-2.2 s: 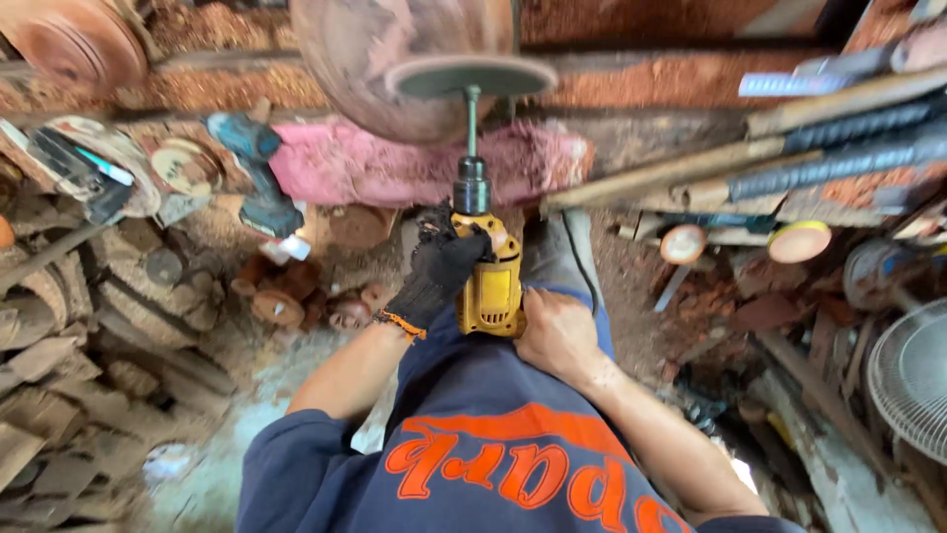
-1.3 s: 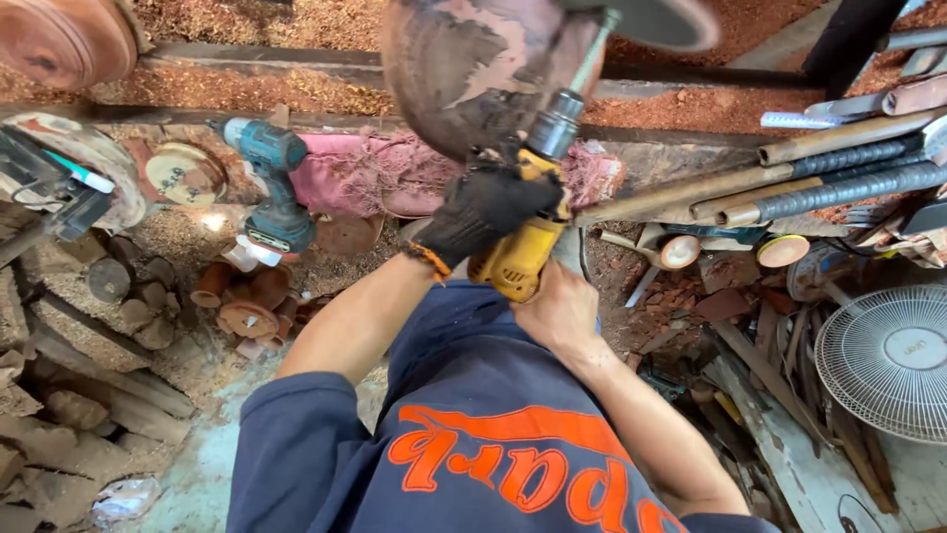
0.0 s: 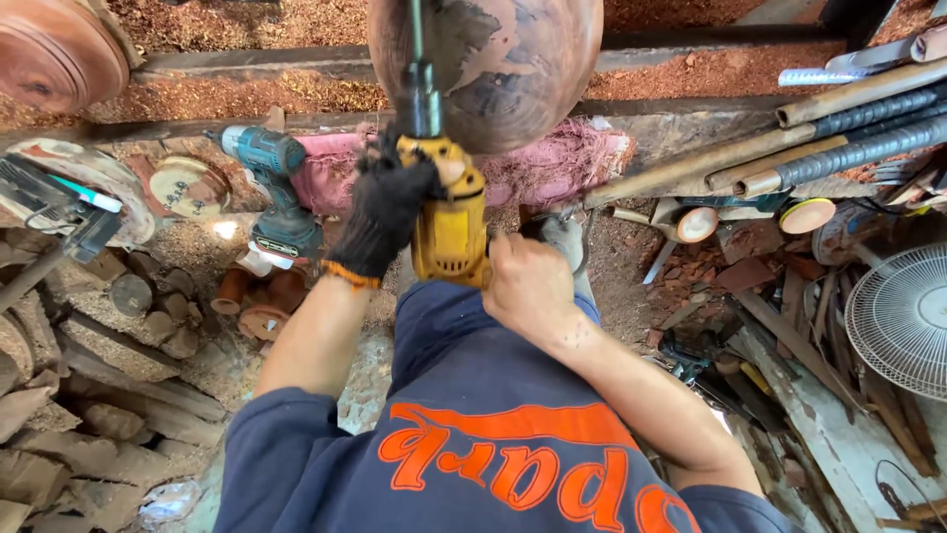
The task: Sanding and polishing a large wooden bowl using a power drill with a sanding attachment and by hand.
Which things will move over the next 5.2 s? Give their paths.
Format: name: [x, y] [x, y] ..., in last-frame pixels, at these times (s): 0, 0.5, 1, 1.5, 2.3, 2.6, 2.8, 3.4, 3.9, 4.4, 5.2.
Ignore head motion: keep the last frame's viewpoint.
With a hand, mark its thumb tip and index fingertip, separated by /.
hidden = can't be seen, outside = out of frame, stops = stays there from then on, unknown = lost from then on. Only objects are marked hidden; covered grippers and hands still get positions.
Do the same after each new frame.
yellow power drill with sanding disc: [440, 181] [492, 160] [540, 275] [450, 208] [556, 294] [511, 258] [483, 229] [585, 288] [513, 228] [508, 201] [471, 205]
left hand: [451, 163]/[447, 148] [506, 145]/[502, 136] [561, 266]/[556, 239] [463, 192]/[462, 184] [564, 281]/[559, 264] [505, 248]/[500, 235] [501, 224]/[497, 221] [596, 283]/[592, 262] [516, 210]/[516, 195] [520, 198]/[519, 185] [487, 194]/[480, 166]
right hand: [499, 266]/[503, 253] [527, 270]/[531, 252] [558, 324]/[571, 324] [496, 279]/[501, 268] [595, 335]/[600, 325] [572, 298]/[573, 291] [547, 288]/[551, 281] [610, 335]/[613, 315] [569, 293]/[573, 278] [549, 283]/[553, 267] [509, 280]/[515, 267]

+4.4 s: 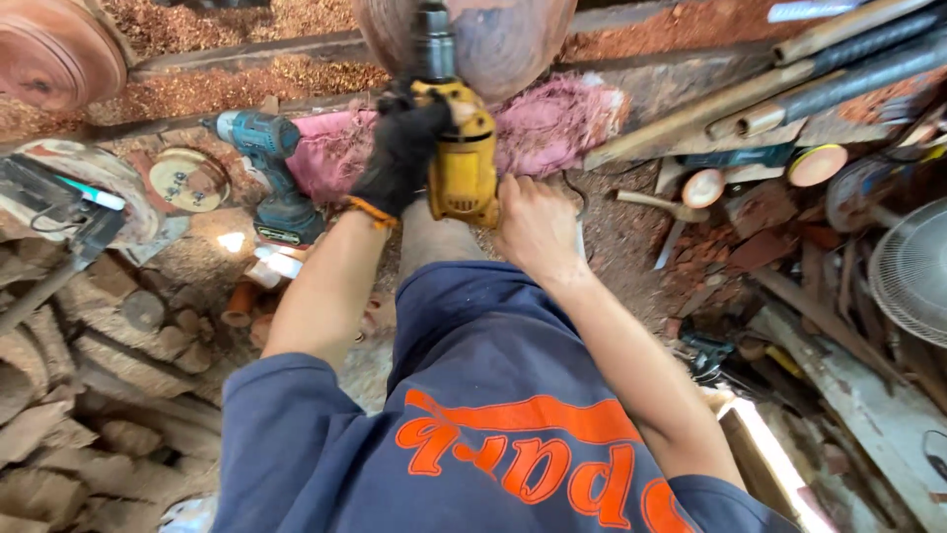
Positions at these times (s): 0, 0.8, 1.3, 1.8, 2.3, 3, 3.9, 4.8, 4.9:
yellow power drill with sanding disc: [456, 130] [413, 133] [451, 226] [414, 91] [406, 225] [430, 220] [386, 196] [437, 181] [440, 171]
left hand: [467, 126]/[467, 115] [424, 115]/[418, 88] [460, 206]/[465, 195] [415, 52]/[418, 41] [415, 200]/[419, 179] [439, 199]/[438, 192] [394, 168]/[394, 141] [451, 164]/[450, 145] [450, 166]/[447, 147]
right hand: [511, 221]/[512, 201] [466, 219]/[470, 203] [473, 283]/[482, 280] [442, 201]/[451, 184] [447, 286]/[452, 279] [450, 286]/[459, 275] [431, 259]/[437, 250] [453, 267]/[465, 254] [453, 265]/[465, 250]

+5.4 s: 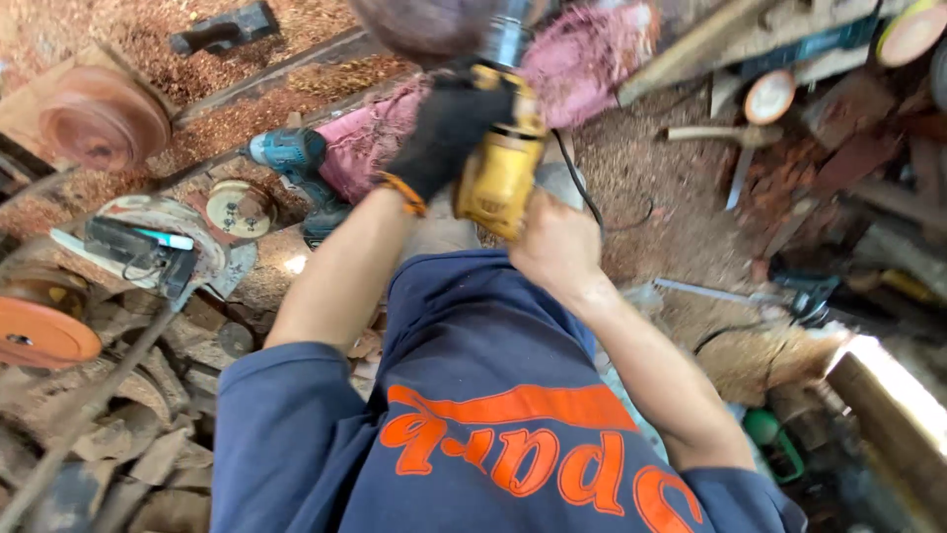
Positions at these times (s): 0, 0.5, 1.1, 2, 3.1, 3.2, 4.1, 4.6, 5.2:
yellow power drill with sanding disc: [503, 133] [429, 146] [513, 164] [469, 143] [472, 85] [443, 79] [468, 190] [459, 86] [431, 170]
left hand: [502, 106]/[495, 100] [433, 115]/[430, 108] [524, 100]/[522, 113] [477, 93]/[481, 85] [483, 53]/[485, 42] [448, 45]/[449, 27] [469, 168]/[469, 151] [457, 57]/[457, 43] [435, 162]/[419, 131]
right hand: [518, 233]/[528, 224] [484, 245]/[493, 234] [542, 253]/[560, 236] [514, 234]/[521, 218] [507, 190]/[519, 179] [498, 187]/[504, 170] [521, 250]/[525, 237] [513, 185]/[521, 169] [510, 212]/[511, 192]

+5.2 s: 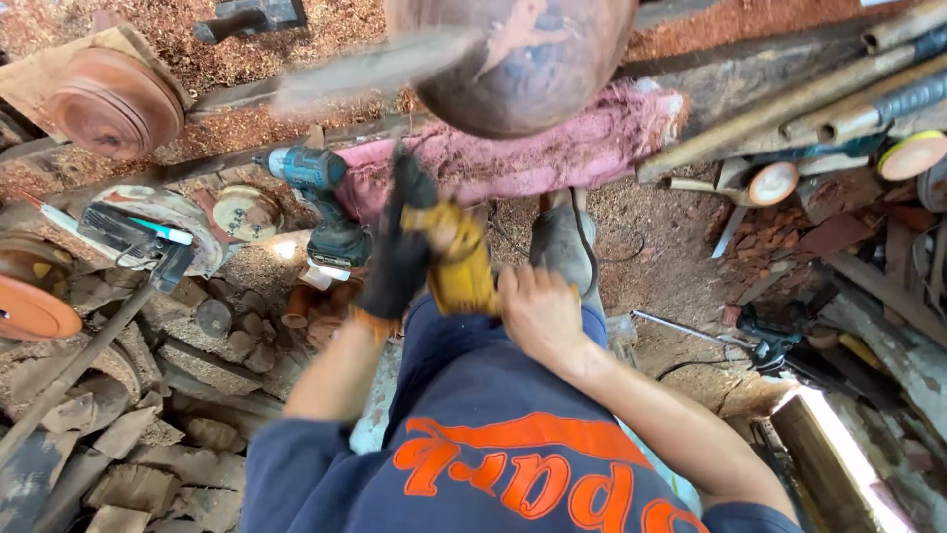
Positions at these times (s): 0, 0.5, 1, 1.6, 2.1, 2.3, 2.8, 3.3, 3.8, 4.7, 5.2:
yellow power drill with sanding disc: [447, 240] [436, 313] [444, 312] [487, 281] [655, 163] [682, 135] [762, 173] [687, 152] [741, 213] [648, 181] [749, 236]
left hand: [452, 232]/[442, 200] [434, 315]/[420, 290] [436, 309]/[422, 287] [472, 271]/[468, 252] [633, 161]/[635, 128] [668, 116]/[664, 97] [779, 153]/[758, 149] [718, 135]/[692, 119] [761, 192]/[743, 184] [648, 168]/[638, 168] [753, 213]/[734, 206]
right hand: [514, 292]/[518, 274] [472, 74]/outside [428, 126]/[416, 13] [559, 332]/[519, 268] [691, 272]/[647, 235] [739, 217]/[688, 189] [762, 242]/[733, 223] [689, 220]/[673, 211] [741, 277]/[718, 258] [667, 247]/[650, 235] [749, 293]/[728, 270]

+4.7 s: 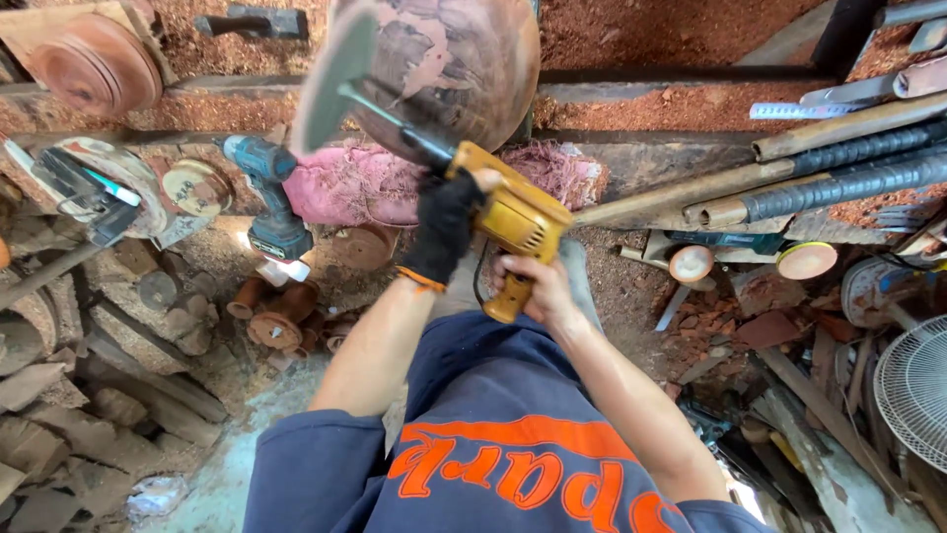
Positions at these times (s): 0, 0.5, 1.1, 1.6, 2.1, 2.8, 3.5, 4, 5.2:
yellow power drill with sanding disc: [496, 195] [583, 265] [560, 262] [494, 242] [599, 259] [598, 242] [585, 228] [532, 170] [181, 214]
left hand: [487, 179]/[483, 179] [580, 240]/[569, 233] [555, 241]/[552, 240] [494, 230]/[498, 226] [589, 249]/[585, 258] [584, 221]/[586, 215] [569, 212]/[577, 206] [528, 144]/[536, 133] [139, 195]/[181, 182]
right hand: [511, 262]/[504, 250] [580, 320]/[571, 298] [566, 321]/[560, 298] [517, 303]/[515, 279] [603, 321]/[594, 294] [599, 305]/[593, 280] [595, 296]/[592, 269] [537, 242]/[538, 221] [482, 108]/[546, 69]

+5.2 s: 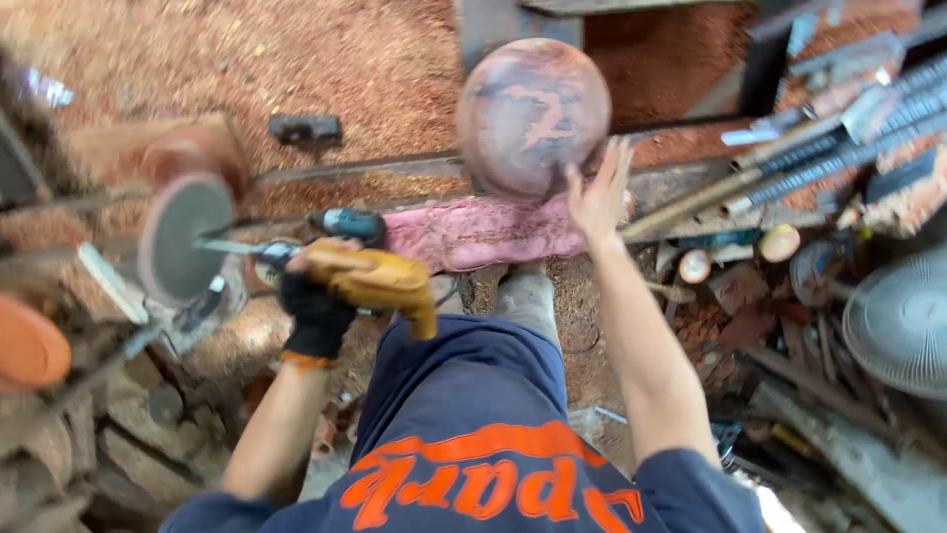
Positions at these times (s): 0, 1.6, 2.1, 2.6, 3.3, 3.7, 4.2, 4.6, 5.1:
yellow power drill with sanding disc: [343, 272] [364, 264] [374, 267] [416, 275] [395, 264] [400, 260] [403, 274] [379, 275] [353, 272]
folded sandpaper sheet: [870, 108] [870, 108] [870, 108] [870, 108] [870, 108] [897, 152] [735, 174] [554, 124] [483, 168]
left hand: [315, 258]/[343, 246] [395, 257]/[393, 262] [401, 254]/[398, 258] [422, 258]/[421, 258] [399, 252]/[386, 258] [413, 273]/[381, 266] [421, 284]/[390, 284] [390, 275]/[371, 271] [426, 141]/[407, 120]
right hand: [570, 170]/[614, 141] [537, 68]/[530, 73] [444, 231]/[446, 215] [610, 396]/[585, 400] [828, 174]/[857, 152] [878, 170]/[881, 161] [749, 194]/[749, 182] [563, 155]/[560, 108] [477, 171]/[463, 140]

